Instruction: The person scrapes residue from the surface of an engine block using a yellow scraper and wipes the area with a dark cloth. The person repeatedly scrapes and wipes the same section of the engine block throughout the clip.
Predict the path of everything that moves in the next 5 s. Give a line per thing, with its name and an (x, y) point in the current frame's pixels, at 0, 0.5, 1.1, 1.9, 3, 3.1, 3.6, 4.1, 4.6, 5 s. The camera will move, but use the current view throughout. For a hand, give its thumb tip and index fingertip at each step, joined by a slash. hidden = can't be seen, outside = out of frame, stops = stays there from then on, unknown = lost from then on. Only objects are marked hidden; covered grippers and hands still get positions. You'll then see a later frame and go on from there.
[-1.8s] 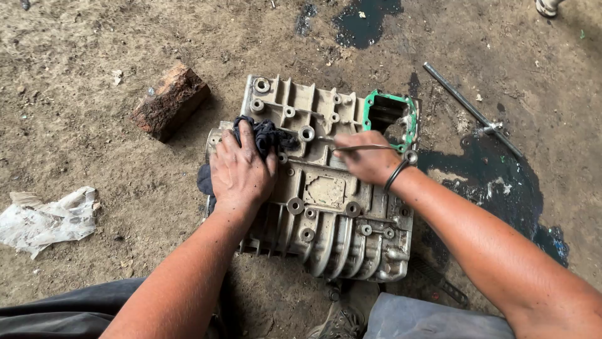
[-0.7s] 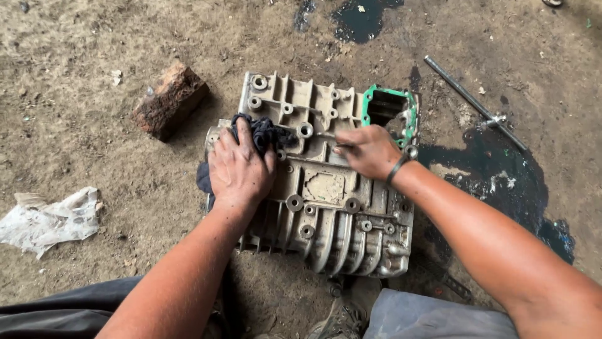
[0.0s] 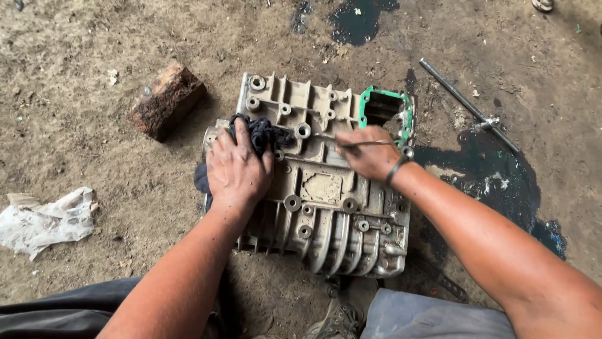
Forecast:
yellow hacksaw blade scraper: (365, 143) (361, 147) (360, 156) (365, 160) (371, 170) (373, 169) (367, 174) (366, 172) (362, 163) (375, 158)
right hand: (341, 143)/(345, 148) (347, 139)/(342, 148) (337, 148)/(340, 154) (342, 149)/(345, 151) (345, 149)/(351, 155) (347, 155)/(354, 159) (341, 145)/(345, 155) (349, 144)/(353, 156) (347, 145)/(348, 153) (340, 162)/(354, 162)

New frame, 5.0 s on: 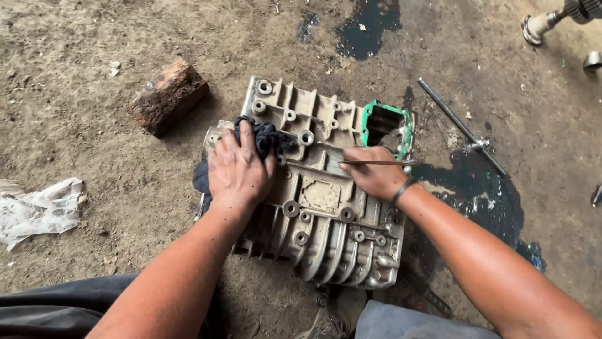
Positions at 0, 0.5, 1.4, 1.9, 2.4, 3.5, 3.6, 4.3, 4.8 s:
yellow hacksaw blade scraper: (376, 163) (418, 127) (365, 154) (378, 207) (382, 210) (400, 185) (393, 188) (400, 175) (404, 168)
right hand: (342, 165)/(355, 165) (351, 155)/(350, 149) (350, 156)/(349, 157) (354, 171)/(344, 168) (351, 176)/(341, 172) (358, 176)/(351, 161) (353, 181)/(351, 165) (359, 163)/(351, 162) (363, 162)/(353, 165)

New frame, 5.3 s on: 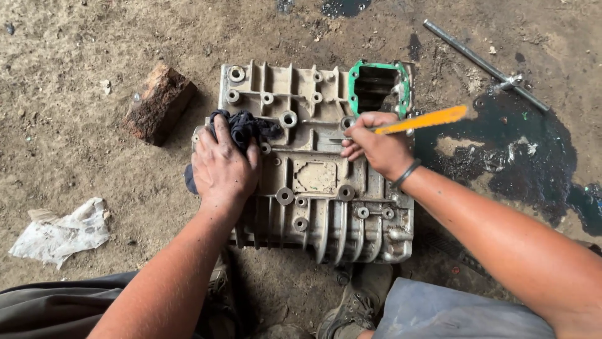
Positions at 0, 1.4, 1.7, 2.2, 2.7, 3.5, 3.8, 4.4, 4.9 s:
yellow hacksaw blade scraper: (403, 126) (418, 129) (412, 131) (399, 118) (395, 124) (401, 120) (399, 125) (399, 132) (409, 123)

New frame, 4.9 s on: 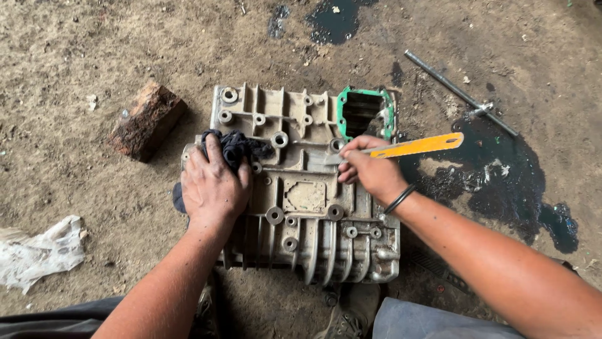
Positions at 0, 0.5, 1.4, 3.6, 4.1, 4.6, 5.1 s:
yellow hacksaw blade scraper: (395, 150) (383, 148) (396, 143) (398, 208) (404, 200) (362, 191) (401, 177)
dark cloth: (221, 159) (220, 158) (220, 157) (186, 263) (186, 263) (186, 263) (216, 196)
right hand: (346, 151)/(340, 154) (338, 149)/(332, 155) (348, 146)/(342, 152) (350, 204)/(354, 206) (354, 198)/(358, 199) (322, 196)/(324, 185) (347, 181)/(342, 173)

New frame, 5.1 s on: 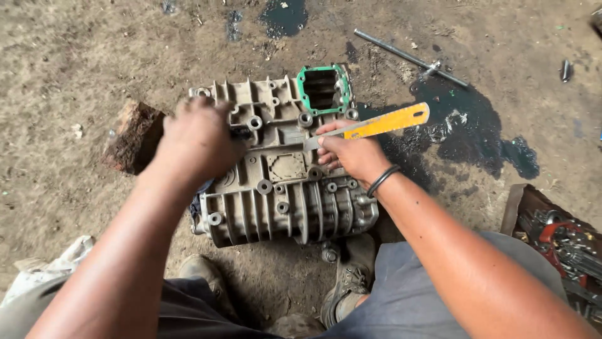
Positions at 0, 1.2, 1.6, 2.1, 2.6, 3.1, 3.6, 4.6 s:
yellow hacksaw blade scraper: (369, 127) (365, 121) (372, 112) (365, 111) (365, 118) (381, 113) (377, 113) (383, 114)
left hand: (245, 142)/(236, 99) (253, 164)/(239, 125) (250, 162)/(243, 125) (250, 163)/(243, 126) (256, 169)/(244, 125) (263, 178)/(246, 125) (264, 181)/(246, 126) (267, 182)/(253, 127)
right hand: (324, 139)/(319, 134) (328, 129)/(327, 137) (334, 126)/(333, 136) (329, 128)/(328, 135) (327, 127)/(327, 134) (339, 129)/(339, 135) stops

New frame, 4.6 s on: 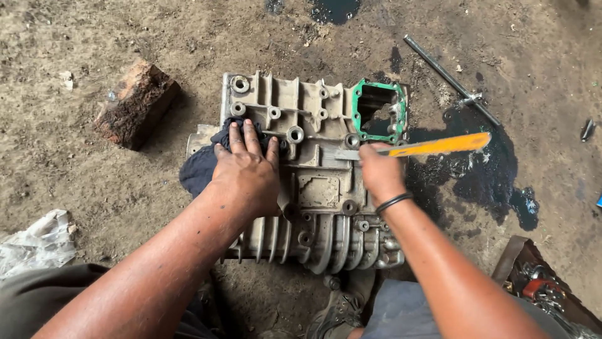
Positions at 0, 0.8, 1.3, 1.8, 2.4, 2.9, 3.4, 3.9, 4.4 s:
yellow hacksaw blade scraper: (414, 149) (411, 138) (390, 147) (402, 145) (414, 137) (396, 160) (422, 142) (389, 167) (394, 153)
left hand: (278, 208)/(269, 135) (276, 204)/(273, 140) stops
right hand: (360, 147)/(358, 155) (358, 146)/(360, 155) (345, 151)/(345, 160) (346, 144)/(345, 147) (357, 149)/(354, 153) (344, 160)/(343, 166) (359, 152)/(358, 152) (332, 162)/(340, 157) (339, 152)/(341, 160)

